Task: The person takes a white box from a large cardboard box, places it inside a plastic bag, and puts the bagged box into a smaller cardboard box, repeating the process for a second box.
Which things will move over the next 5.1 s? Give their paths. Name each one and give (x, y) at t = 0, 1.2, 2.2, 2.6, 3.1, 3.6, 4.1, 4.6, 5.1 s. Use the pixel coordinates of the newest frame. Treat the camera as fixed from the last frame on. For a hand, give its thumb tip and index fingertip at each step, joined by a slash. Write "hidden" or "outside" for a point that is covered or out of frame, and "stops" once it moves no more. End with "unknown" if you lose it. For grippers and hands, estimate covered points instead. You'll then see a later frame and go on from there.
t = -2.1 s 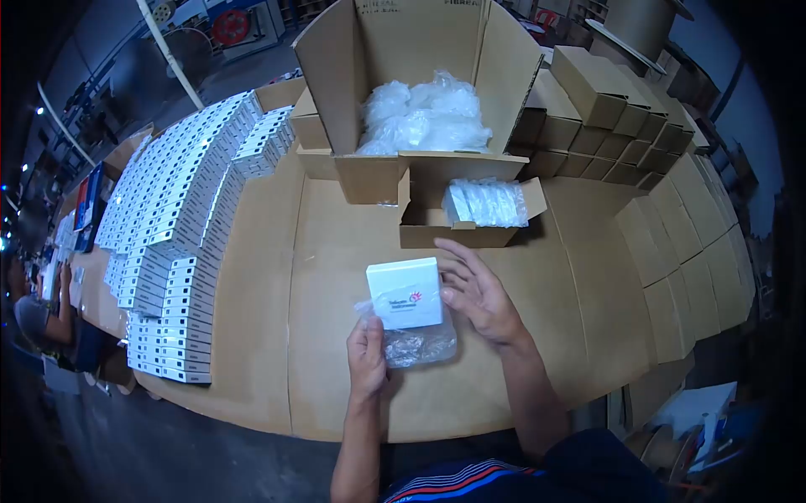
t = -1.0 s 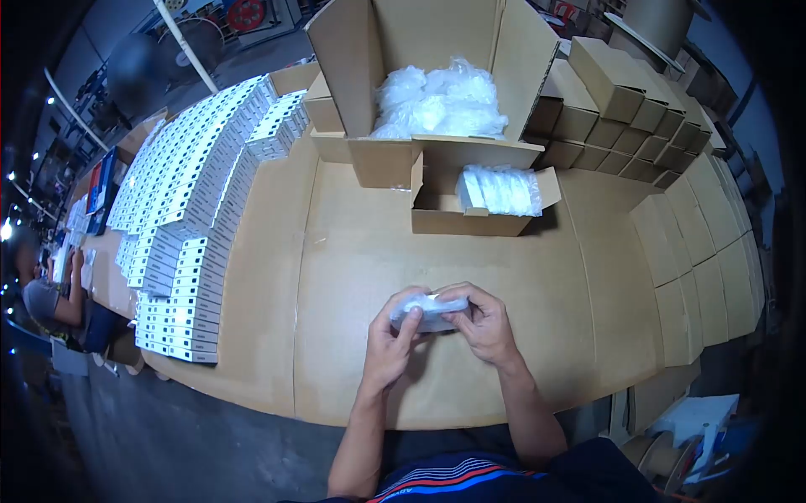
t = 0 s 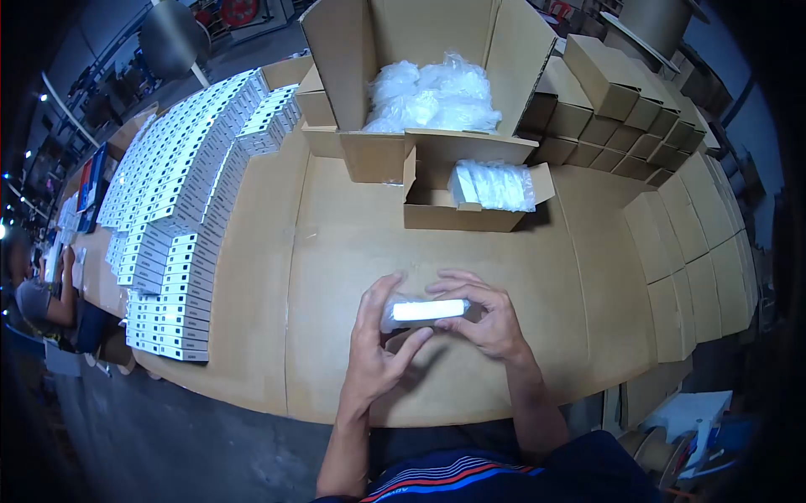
white box with logo: (428, 312) (454, 176) hidden hidden hidden (451, 185) stops
clear plastic bag: (428, 312) (453, 171) hidden hidden hidden (451, 182) stops
white box with logo: hidden hidden hidden (155, 226) (168, 235) (221, 201) (473, 40) (476, 48) (446, 34)
left hand: (425, 325)/(401, 279) (416, 235)/(402, 189) (269, 267)/(230, 234) (175, 240)/(155, 209) (170, 244)/(162, 227) (232, 244)/(221, 224) (416, 92)/(403, 85) (413, 86)/(405, 84) (409, 45)/(407, 48)
right hand: (438, 328)/(434, 301) (458, 197)/(464, 185) (351, 206)/(334, 163) (214, 217)/(181, 199) (207, 220)/(180, 195) (225, 208)/(219, 192) (467, 74)/(451, 60) (452, 75)/(454, 57) (442, 56)/(445, 64)

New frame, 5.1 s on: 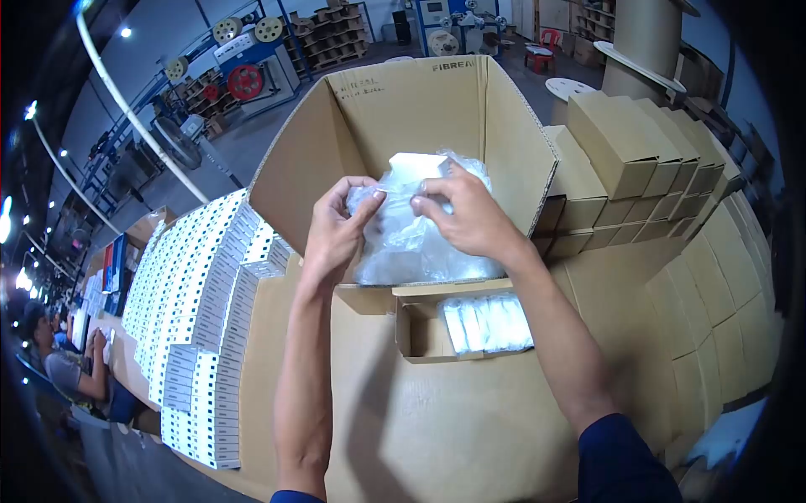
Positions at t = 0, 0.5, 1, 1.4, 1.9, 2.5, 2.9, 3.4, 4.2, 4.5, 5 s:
white box with logo: (419, 172) (446, 346) (441, 440) (443, 467) (470, 445) (448, 453) (464, 437) (462, 418) (455, 444) (441, 455) (455, 450)
clear plastic bag: (393, 214) (378, 366) (404, 480) (425, 501) (435, 465) (409, 469) (412, 439) (436, 443) (403, 469) (411, 481) (398, 450)
left hand: (379, 193)/(380, 193) (352, 372)/(352, 374) (332, 467)/(373, 454) (419, 497)/(428, 479) (364, 453)/(360, 444) (399, 475)/(399, 465) (392, 456)/(394, 431) (414, 469)/(407, 452) (389, 469)/(365, 467) (403, 467)/(394, 466) (365, 460)/(352, 432)
right hand: (419, 203)/(425, 208) (415, 403)/(422, 352) (431, 472)/(443, 459) (428, 497)/(436, 479) (449, 469)/(462, 457) (440, 472)/(439, 465) (450, 455)/(449, 448) (449, 441)/(450, 429) (437, 464)/(447, 453) (434, 478)/(437, 467) (436, 463)/(433, 459)

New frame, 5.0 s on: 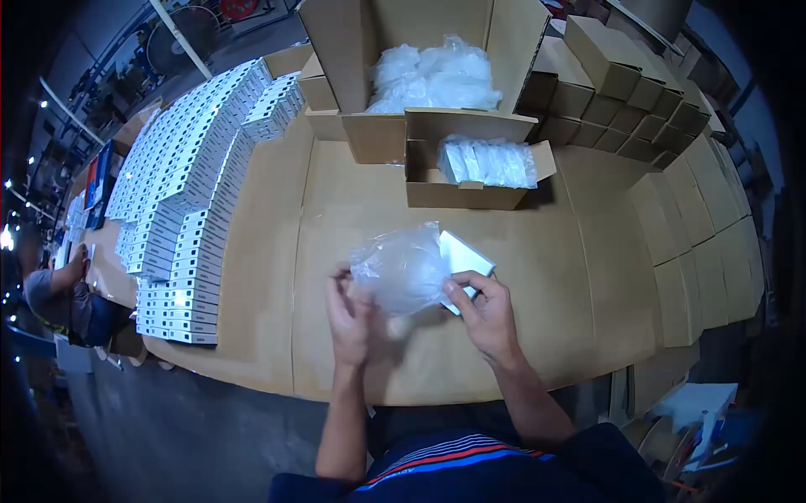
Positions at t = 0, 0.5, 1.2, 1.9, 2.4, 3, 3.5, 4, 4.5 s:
white box with logo: (463, 264) (460, 253) (454, 247) (397, 260) (393, 261) (407, 284) (417, 293) (414, 290) (413, 297)
clear plastic bag: (401, 269) (402, 280) (413, 304) (412, 301) (399, 288) (407, 282) (415, 289) (411, 285) (413, 297)
left hand: (365, 278)/(351, 254) (406, 315)/(389, 279) (415, 312)/(398, 288) (397, 300)/(396, 284) (363, 284)/(381, 280) (365, 285)/(354, 245) (386, 282)/(393, 268) (370, 273)/(380, 285) (406, 305)/(400, 276)
right hand: (441, 285)/(437, 286) (446, 287)/(442, 285) (476, 268)/(463, 266) (432, 256)/(403, 247) (427, 266)/(430, 255) (437, 269)/(439, 264) (444, 269)/(445, 262) (429, 296)/(426, 272) (430, 308)/(427, 283)

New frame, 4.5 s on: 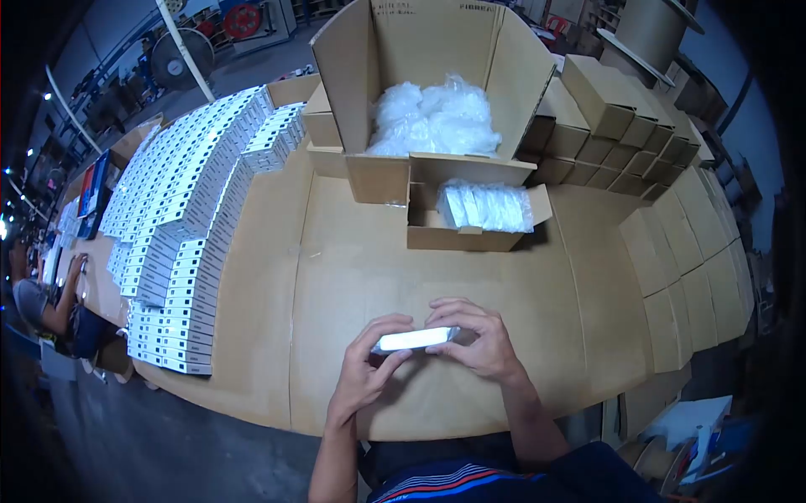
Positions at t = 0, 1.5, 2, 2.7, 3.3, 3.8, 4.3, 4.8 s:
white box with logo: (414, 340) (442, 206) hidden hidden hidden (443, 206) stops
clear plastic bag: (414, 340) (441, 203) hidden hidden hidden (443, 203) stops
white box with logo: hidden hidden (157, 225) (183, 234) (390, 150) (476, 60) (473, 54) (474, 71)
clear plastic bag: hidden hidden hidden hidden hidden hidden (424, 83) (423, 61)
left hand: (408, 348)/(403, 320) (414, 271)/(400, 223) (178, 240)/(154, 218) (183, 254)/(176, 235) (360, 182)/(350, 168) (409, 127)/(409, 122) (400, 66)/(399, 78) (379, 50)/(391, 61)
right hand: (432, 350)/(430, 328) (448, 218)/(453, 219) (229, 242)/(202, 215) (205, 219)/(177, 185) (397, 167)/(378, 165) (468, 79)/(460, 67) (434, 80)/(457, 46) (446, 75)/(450, 85)

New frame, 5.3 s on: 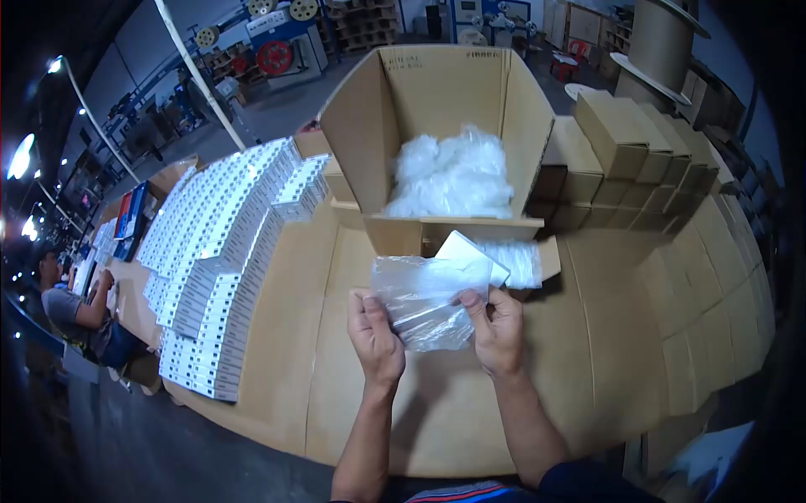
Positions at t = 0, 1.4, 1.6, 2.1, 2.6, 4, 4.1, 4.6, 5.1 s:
white box with logo: (470, 264) (481, 371) (476, 372) (485, 336) (436, 369) (419, 379) (424, 380) (434, 385) (430, 382)
clear plastic bag: (428, 302) (428, 377) (426, 375) (435, 394) (426, 393) (420, 374) (423, 378) (433, 380) (431, 377)
left hand: (371, 293)/(384, 302) (384, 391)/(373, 340) (440, 409)/(420, 370) (443, 413)/(419, 388) (436, 407)/(418, 378) (381, 380)/(388, 349) (382, 377)/(387, 346) (408, 375)/(419, 368) (406, 369)/(417, 375)
right hand: (461, 295)/(451, 301) (457, 397)/(467, 391) (453, 398)/(462, 389) (498, 347)/(533, 315) (457, 360)/(478, 340) (453, 370)/(455, 367) (460, 366)/(461, 365) (467, 364)/(469, 364) (446, 374)/(449, 364)

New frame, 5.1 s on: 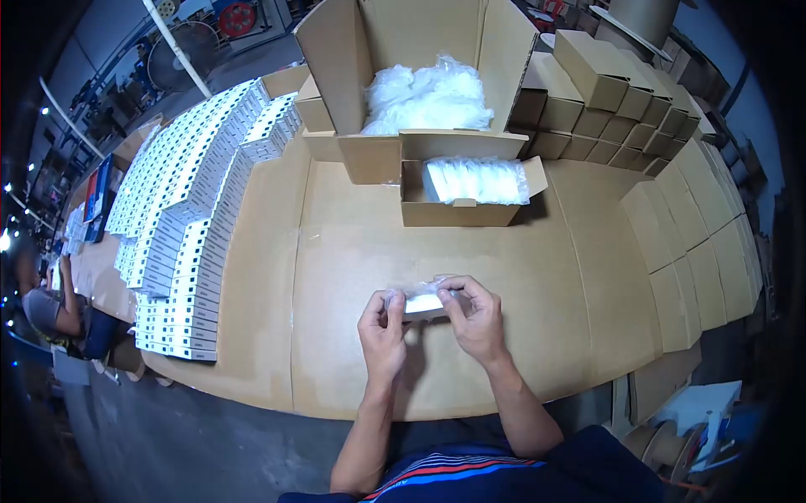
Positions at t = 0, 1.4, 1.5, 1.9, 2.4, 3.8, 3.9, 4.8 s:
white box with logo: (423, 303) (417, 290) (424, 268) (426, 162) (423, 176) hidden hidden hidden
clear plastic bag: (423, 299) (417, 292) (422, 270) (426, 162) (423, 173) hidden hidden hidden
white box with logo: hidden hidden hidden hidden hidden (170, 210) (177, 218) (370, 135)
left hand: (396, 289)/(408, 297) (410, 297)/(406, 275) (406, 277)/(399, 251) (409, 225)/(402, 189) (406, 231)/(397, 192) (191, 220)/(170, 197) (188, 223)/(175, 202) (358, 174)/(353, 148)
right hand: (439, 295)/(440, 285) (443, 295)/(437, 283) (447, 278)/(446, 262) (433, 183)/(439, 165) (425, 188)/(433, 184) (208, 200)/(182, 175) (211, 202)/(185, 178) (387, 155)/(372, 155)

